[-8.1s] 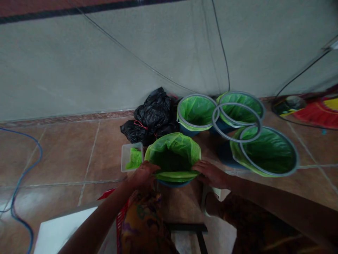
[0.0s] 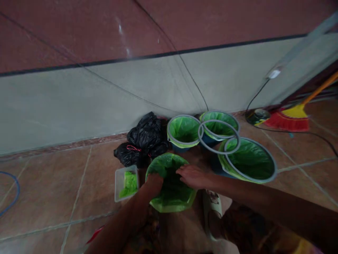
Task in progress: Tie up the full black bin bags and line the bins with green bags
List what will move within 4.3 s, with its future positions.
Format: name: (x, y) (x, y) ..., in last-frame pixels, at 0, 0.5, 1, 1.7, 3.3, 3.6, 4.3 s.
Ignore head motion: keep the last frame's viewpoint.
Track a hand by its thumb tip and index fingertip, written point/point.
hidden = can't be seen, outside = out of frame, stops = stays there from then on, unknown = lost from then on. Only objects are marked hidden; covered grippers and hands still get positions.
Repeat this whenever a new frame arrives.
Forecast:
grey plastic bin ring: (219, 137) (226, 136) (222, 135) (171, 165) (171, 183) (171, 184) (174, 187)
left hand: (160, 187)/(161, 184) (194, 199)/(195, 187) unknown
right hand: (181, 181)/(178, 178) (216, 148)/(210, 149) (216, 147)/(214, 147) (192, 163)/(194, 168) (187, 172)/(186, 172) unknown

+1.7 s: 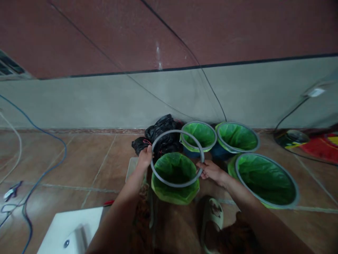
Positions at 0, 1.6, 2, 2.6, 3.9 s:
grey plastic bin ring: (177, 159) (175, 177) stops
left hand: (149, 146)/(153, 149) (155, 169)/(154, 170) (155, 171)/(155, 171) (156, 192)/(158, 194) (177, 206)/(175, 202)
right hand: (197, 164)/(198, 169) (192, 174)/(191, 173) unknown

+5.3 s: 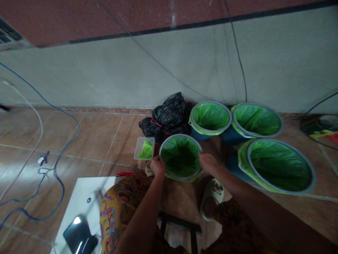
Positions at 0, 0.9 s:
left hand: (160, 160)/(159, 156) (164, 147)/(165, 139)

